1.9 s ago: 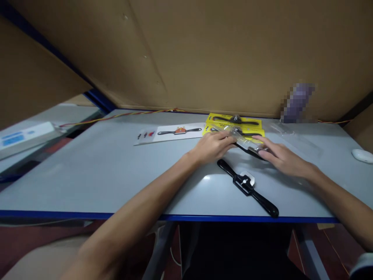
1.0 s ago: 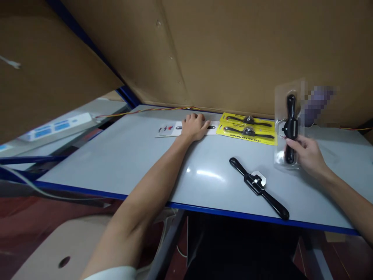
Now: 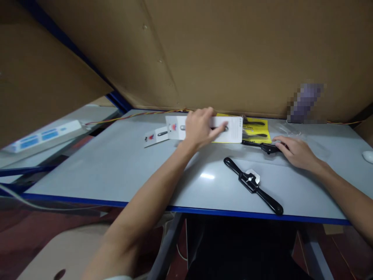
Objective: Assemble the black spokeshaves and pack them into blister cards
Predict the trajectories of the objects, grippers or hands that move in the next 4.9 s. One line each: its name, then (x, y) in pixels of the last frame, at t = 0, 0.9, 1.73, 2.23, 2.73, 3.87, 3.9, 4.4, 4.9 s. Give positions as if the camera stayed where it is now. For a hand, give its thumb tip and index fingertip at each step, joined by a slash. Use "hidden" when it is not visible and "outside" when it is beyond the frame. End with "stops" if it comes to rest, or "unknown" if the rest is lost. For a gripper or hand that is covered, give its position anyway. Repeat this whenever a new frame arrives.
black spokeshave: (269, 148) (271, 145) (270, 145) (270, 146) (266, 148) (267, 149) (267, 148) (276, 145) (262, 136)
yellow and white backing card: (205, 128) (200, 128) (204, 135) (203, 136) (212, 139) (223, 149) (223, 147) (236, 140) (246, 141)
clear plastic blister: (269, 146) (271, 144) (270, 145) (270, 146) (267, 148) (269, 150) (269, 150) (278, 148) (262, 138)
left hand: (224, 121)/(214, 118) (218, 120)/(209, 121) (227, 131)/(217, 134) (225, 131)/(215, 136) (234, 134)/(223, 138) (214, 140)/(200, 146) (214, 140)/(200, 147) (225, 129)/(216, 131) (212, 114)/(220, 122)
right hand: (277, 143)/(271, 143) (279, 140)/(274, 140) (279, 139)/(274, 141) (278, 139)/(275, 143) (275, 141)/(270, 142) (284, 139)/(287, 142) (284, 139)/(288, 142) (281, 138)/(282, 139) (270, 150)/(276, 139)

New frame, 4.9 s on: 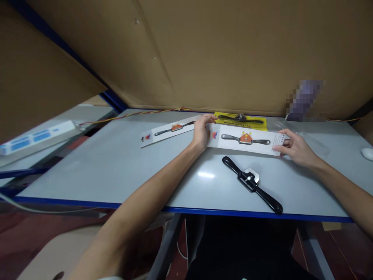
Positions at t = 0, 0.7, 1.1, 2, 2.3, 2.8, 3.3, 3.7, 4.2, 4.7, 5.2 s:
black spokeshave: (260, 134) (239, 122) stops
black spokeshave: (248, 181) (248, 181) (248, 181) (262, 167) (264, 159) (261, 158) (269, 154) (269, 154) (269, 154) (254, 155) (260, 151)
yellow and white backing card: (245, 140) (238, 127) stops
yellow and white backing card: (174, 129) (175, 135) (167, 130) (214, 155) (204, 148) (207, 152) (201, 143) (199, 148) (197, 148) (209, 145) (211, 145)
clear plastic blister: (261, 136) (239, 122) stops
clear plastic blister: (298, 134) (298, 133) (298, 133) (263, 159) (266, 153) (269, 162) (271, 158) (269, 157) (269, 157) (255, 159) (262, 155)
left hand: (210, 113)/(218, 121) (198, 122)/(193, 119) (189, 110)/(187, 114) (244, 160)/(239, 159) (242, 149)/(239, 151) (242, 141)/(241, 130) (237, 133)/(224, 140) (234, 134)/(223, 145) (227, 133)/(221, 145) (244, 133)/(237, 135) (199, 119)/(186, 127)
right hand: (270, 148)/(275, 137) (267, 127)/(263, 126) (292, 131)/(293, 123) (264, 159)/(265, 154) (271, 149)/(265, 147) (268, 165)/(256, 157) (278, 159)/(269, 153) (274, 146)/(270, 150) (273, 145)/(272, 152) (265, 156)/(256, 148) (272, 147)/(275, 147)

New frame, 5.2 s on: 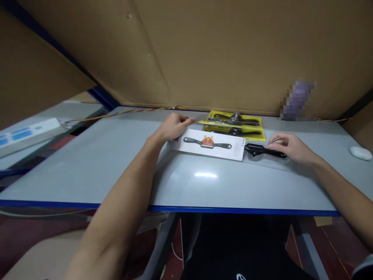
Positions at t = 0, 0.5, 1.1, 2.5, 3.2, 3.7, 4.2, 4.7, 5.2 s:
black spokeshave: (255, 149) (256, 139) hidden (237, 147) (253, 157) (258, 151) (256, 145) (247, 154) (244, 153)
yellow and white backing card: (206, 144) (217, 140) (240, 146) (235, 149) (245, 159) (248, 150) (238, 142) (216, 149) (205, 146)
clear plastic blister: (256, 153) (258, 142) hidden (237, 145) (249, 155) (254, 150) (254, 144) (247, 153) (240, 152)
left hand: (194, 118)/(181, 126) (199, 118)/(192, 125) (211, 111)/(206, 126) (226, 140)/(219, 142) (247, 152)/(242, 154) (221, 133)/(233, 139) (230, 129)/(228, 133) (158, 103)/(151, 116) (199, 124)/(186, 132)
right hand: (266, 145)/(269, 146) (273, 135)/(269, 131) (259, 149)/(259, 141) (270, 136)/(273, 145) (249, 167)/(248, 154) (256, 157)/(255, 144) (252, 153)/(254, 139) (244, 160)/(243, 147) (244, 160)/(242, 147)

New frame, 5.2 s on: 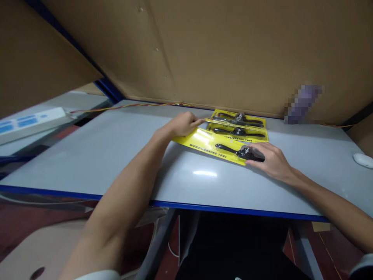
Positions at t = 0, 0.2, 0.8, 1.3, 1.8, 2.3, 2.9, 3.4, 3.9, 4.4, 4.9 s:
black spokeshave: (240, 119) (240, 119) (240, 119) (240, 119) (240, 119) (245, 116) (272, 146) (259, 153) (254, 150) (249, 158) (248, 156)
yellow and white backing card: (236, 124) (236, 124) (236, 124) (236, 124) (239, 125) (246, 122) (263, 139) (248, 148) (226, 139) (205, 150) (162, 128)
yellow and white backing card: (209, 144) (175, 140) (178, 142) (172, 138) stops
clear plastic blister: (240, 118) (240, 118) (240, 118) (240, 118) (240, 119) (246, 116) (272, 144) (258, 151) (251, 149) (246, 157) (242, 154)
clear plastic blister: (246, 152) (244, 151) (285, 119) (301, 132) (303, 141) stops
left hand: (203, 122)/(189, 130) (174, 121)/(163, 127) (204, 122)/(201, 113) (211, 119)/(210, 113) (215, 125)/(219, 119) (213, 118)/(219, 109) (234, 134)/(247, 115) (232, 125)/(243, 127) (218, 106)/(210, 121) (171, 97)/(171, 114) (146, 99)/(135, 108)
right hand: (246, 160)/(245, 148) (248, 158)/(248, 146) (294, 133)/(299, 115) (299, 131)/(303, 128) (261, 158)/(266, 157) (279, 138)/(290, 143) (262, 154)/(267, 128) (253, 159)/(252, 140) (247, 156)/(248, 140) (242, 164)/(242, 152) (244, 160)/(242, 147)

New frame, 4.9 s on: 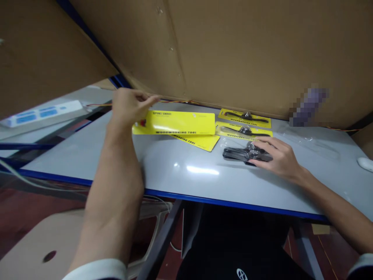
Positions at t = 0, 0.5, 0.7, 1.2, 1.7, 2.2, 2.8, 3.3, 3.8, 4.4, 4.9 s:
black spokeshave: (252, 156) (253, 164) (253, 164) (252, 162) (253, 159) stops
black spokeshave: (245, 131) (245, 131) (245, 131) (245, 131) (246, 131) (249, 128) (250, 125) (256, 134) (258, 137) stops
yellow and white backing card: (174, 123) (184, 127) (184, 127) (182, 128) (186, 130) (187, 133) (187, 133) (187, 133) (187, 133) (186, 136) (184, 136)
yellow and white backing card: (244, 133) (244, 133) (244, 133) (244, 133) (244, 133) (242, 127) (237, 121) (185, 113) (183, 125) (184, 132) (184, 134)
yellow and white backing card: (245, 118) (245, 118) (245, 118) (245, 118) (245, 118) (245, 118) (245, 118) (245, 118) (245, 118) (244, 116) (234, 116)
clear plastic blister: (251, 152) (299, 138) (305, 139) (315, 144) (315, 144) (315, 144) (315, 144) hidden hidden hidden hidden
clear plastic blister: (245, 131) (245, 131) (245, 131) (245, 131) (246, 131) (249, 127) (250, 124) (249, 121) (306, 140) (316, 145) (316, 145)
left hand: (160, 95)/(149, 103) (192, 102)/(191, 112) (211, 118)/(209, 119) (212, 118)/(208, 117) (218, 126)/(211, 132) (214, 116)/(213, 120) (223, 110)/(219, 113) (160, 96)/(158, 98) (215, 124)/(212, 122) (222, 126)/(219, 129) (214, 104)/(222, 109)
right hand: (250, 158)/(249, 146) (299, 143)/(306, 140) (297, 140)/(301, 137) (252, 165)/(246, 150) (260, 140)/(256, 129) (244, 133)/(247, 122) (246, 134)/(246, 117) (252, 135)/(250, 123) (307, 147)/(315, 141) (242, 125)/(244, 114) (238, 123)/(237, 112)

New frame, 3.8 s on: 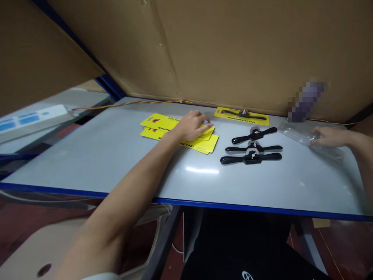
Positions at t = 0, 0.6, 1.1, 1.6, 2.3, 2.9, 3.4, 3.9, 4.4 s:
black spokeshave: (244, 114) (243, 114) (239, 115) (245, 115) (253, 123) stops
yellow and white backing card: (178, 127) (179, 134) (178, 137) (178, 137) (178, 137) hidden hidden hidden hidden
yellow and white backing card: (242, 116) (241, 115) (231, 116) (215, 109) (184, 131) (178, 137) (182, 128) (191, 128) (188, 124)
clear plastic blister: (304, 136) (315, 141) (315, 141) (315, 141) hidden hidden hidden hidden hidden
clear plastic blister: (244, 113) (243, 113) (239, 113) (245, 113) (307, 135) (320, 141) stops
left hand: (211, 124)/(208, 122) (218, 126)/(216, 129) (209, 104)/(218, 109) (191, 91)/(191, 100) (174, 108)/(174, 116) (207, 139)/(201, 136) (204, 122)/(201, 118) (165, 102)/(164, 106) (154, 105)/(160, 110)
right hand: (306, 142)/(314, 136) (239, 123)/(240, 112) (235, 122)/(233, 111) (242, 124)/(242, 114) (306, 137)/(310, 128) (265, 143)/(262, 141) (216, 137)/(212, 126) (218, 134)/(212, 123) (217, 132)/(204, 128)

